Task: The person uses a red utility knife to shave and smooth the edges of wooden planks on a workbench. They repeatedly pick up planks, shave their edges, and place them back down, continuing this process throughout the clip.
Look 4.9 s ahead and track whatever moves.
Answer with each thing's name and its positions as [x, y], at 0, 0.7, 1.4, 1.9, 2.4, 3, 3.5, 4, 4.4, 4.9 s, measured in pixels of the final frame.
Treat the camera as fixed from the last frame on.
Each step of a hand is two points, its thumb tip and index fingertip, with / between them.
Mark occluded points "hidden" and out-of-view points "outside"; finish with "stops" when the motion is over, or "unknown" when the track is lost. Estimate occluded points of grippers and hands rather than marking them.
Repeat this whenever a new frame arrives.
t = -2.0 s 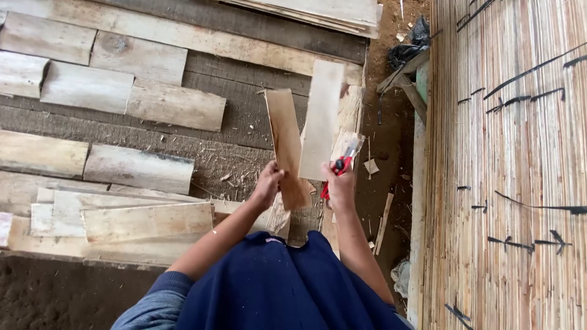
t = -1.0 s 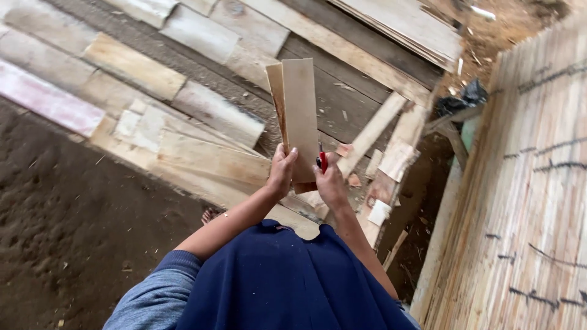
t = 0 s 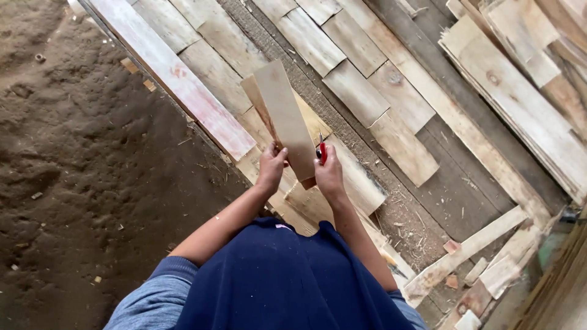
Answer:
red utility knife: [322, 152] [269, 96] [222, 102] [222, 99] [243, 89] [327, 123] [439, 253] [463, 289] [447, 277] outside
short pale veneer piece: [287, 119] [240, 82] [236, 93] stops
short brown veneer piece: [259, 110] [223, 88] [219, 99] stops
long pinkish veneer strip: [174, 73] [174, 73] [164, 65] [159, 63] [174, 66] [245, 93] [358, 182] [391, 208] [396, 210] [440, 238]
narrow wooden guide strip: [466, 252] [466, 252] [466, 252] [466, 252] [466, 252] [466, 252] [466, 252] [466, 252] [485, 251] [564, 321]
left hand: [286, 149]/[280, 139] [229, 111]/[219, 86] [184, 85]/[195, 72] [176, 80]/[185, 74] [184, 59]/[181, 61] [253, 94]/[256, 93] [368, 201]/[379, 198] [393, 228]/[413, 197] [403, 234]/[417, 200] [437, 255]/[452, 227]
right hand: [313, 161]/[317, 154] [265, 105]/[267, 98] [219, 114]/[225, 107] [215, 110]/[223, 104] [232, 94]/[240, 89] [324, 124]/[325, 124] [423, 225]/[440, 242] [463, 274]/[458, 279] [434, 278]/[449, 286] [496, 329]/outside

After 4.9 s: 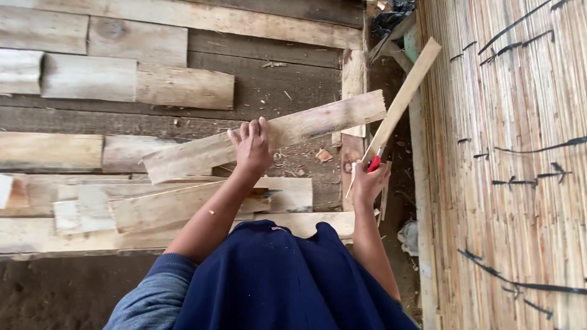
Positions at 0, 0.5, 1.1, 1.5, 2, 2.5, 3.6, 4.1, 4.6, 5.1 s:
red utility knife: [374, 163] [324, 159] [284, 168] [282, 173] [280, 174] [278, 174] [293, 141] [296, 141] [290, 129] [290, 133]
long pinkish veneer strip: [266, 137] [276, 130] [277, 128] [277, 129] stops
narrow wooden guide strip: [396, 112] [324, 97] [279, 113] [277, 117] [278, 117] [276, 118] [275, 125] stops
left hand: [271, 153]/[261, 121] [283, 147]/[277, 118] [270, 139]/[277, 123] [277, 144]/[275, 125] [276, 146]/[274, 127] stops
right hand: [360, 164]/[373, 168] [316, 157]/[326, 150] [282, 174]/[293, 166] [281, 177]/[290, 167] [279, 178]/[288, 167] [277, 179]/[287, 167] [287, 149]/[294, 139] [289, 148]/[296, 139] [283, 133]/[291, 130] [280, 134]/[288, 131]

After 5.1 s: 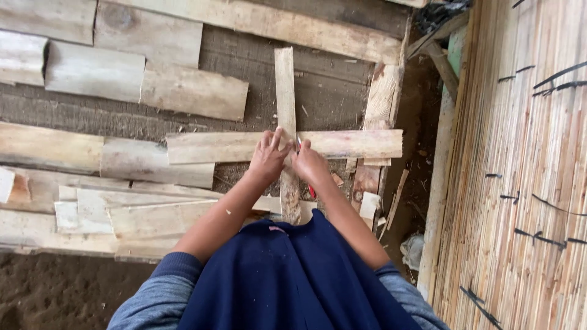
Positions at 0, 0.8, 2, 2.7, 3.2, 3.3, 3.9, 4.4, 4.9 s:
red utility knife: [302, 156] [300, 175] [302, 181] [298, 144] [302, 171] [304, 177] [310, 196] [299, 144] [306, 182]
right hand: [291, 156]/[301, 152] [293, 185]/[302, 180] [295, 182]/[301, 178] [291, 152]/[300, 149] [290, 167]/[302, 162] [292, 171]/[302, 166] [292, 180]/[310, 174] [289, 151]/[300, 147] [295, 172]/[305, 166]

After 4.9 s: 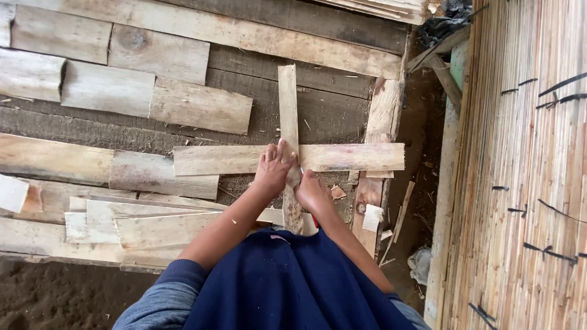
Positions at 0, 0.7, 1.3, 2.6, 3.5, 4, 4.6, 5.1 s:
red utility knife: [308, 194] [326, 195] [351, 178] [342, 178] [306, 186] [324, 193] [343, 199] [329, 201]
long pinkish veneer strip: [289, 159] [289, 159] [291, 159] [296, 158] [288, 164] [276, 141] [290, 179] [271, 184]
narrow wooden guide strip: [290, 150] [290, 154] [290, 153] [291, 151] [297, 146] [329, 161] stops
left hand: [284, 181]/[294, 156] [287, 181]/[293, 156] [285, 181]/[293, 158] [286, 180]/[293, 156] [277, 164]/[284, 146] [266, 140]/[263, 138] [293, 174]/[283, 173] [282, 167]/[278, 168]
right hand: [297, 184]/[307, 178] [318, 190]/[322, 191] [344, 168]/[351, 168] [338, 170]/[338, 173] [292, 187]/[298, 189] [305, 189]/[318, 190] [344, 176]/[347, 179] [310, 191]/[317, 193]

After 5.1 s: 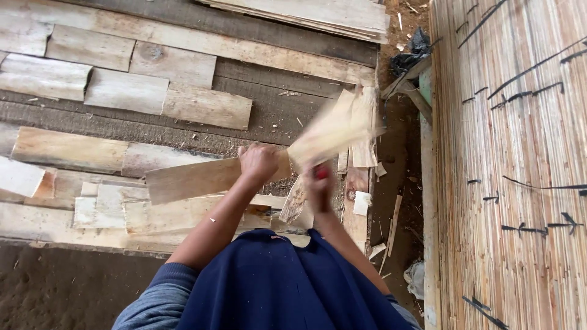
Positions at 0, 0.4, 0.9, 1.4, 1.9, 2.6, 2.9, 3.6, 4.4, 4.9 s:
red utility knife: [322, 172] [333, 170] [300, 161] [290, 155] [292, 163] [308, 165] [305, 176] [317, 177] [329, 178] [335, 173]
long pinkish veneer strip: [271, 165] [278, 158] [277, 150] [276, 143] [279, 147] [230, 158] [233, 154] [233, 163] [232, 146] [219, 143]
short pink-stained veneer piece: hidden hidden hidden hidden hidden [335, 141] [335, 141] [338, 144] [337, 147] [285, 117]
left hand: [279, 154]/[276, 157] [292, 176]/[286, 144] [280, 163]/[281, 144] [278, 168]/[279, 147] [276, 171]/[277, 151] [274, 161]/[282, 151] [283, 147]/[288, 141] [289, 151]/[294, 144] [280, 160]/[286, 157] [297, 139]/[295, 136]
right hand: [306, 164]/[311, 165] [329, 157]/[333, 162] [291, 163]/[299, 164] [281, 161]/[290, 162] [281, 164]/[292, 166] [298, 166]/[301, 164] [305, 159]/[299, 155] [309, 158]/[307, 148] [325, 160]/[331, 163] [337, 135]/[336, 134]

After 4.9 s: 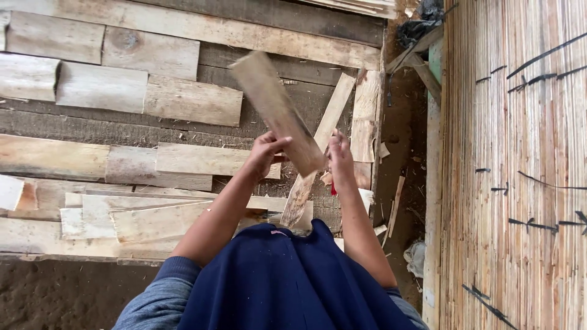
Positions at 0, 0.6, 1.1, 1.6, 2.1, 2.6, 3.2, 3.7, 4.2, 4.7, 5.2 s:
red utility knife: [334, 179] [327, 172] [321, 184] [321, 183] [316, 181] [331, 195] [323, 183] [323, 186] [321, 184] [320, 182] [292, 177]
short pink-stained veneer piece: [278, 115] [256, 151] [242, 163] [241, 165] [240, 174] [244, 189] [244, 180] [244, 181] [240, 189] [256, 157] [235, 155]
left hand: [292, 140]/[290, 136] [304, 150]/[308, 135] [299, 145]/[297, 141] [296, 145]/[295, 142] [298, 147]/[295, 146] [297, 152]/[293, 159] [290, 148]/[288, 151] [291, 147]/[288, 152] [287, 153]/[286, 158] [280, 172]/[285, 166] [249, 175]/[238, 175]
right hand: [335, 138]/[335, 134] [312, 168]/[317, 162] [318, 158]/[312, 146] [315, 156]/[310, 143] [308, 158]/[304, 148] [300, 157]/[304, 146] [316, 160]/[311, 150] [313, 158]/[308, 148] [334, 153]/[335, 148] [308, 166]/[314, 162] [279, 161]/[288, 157]

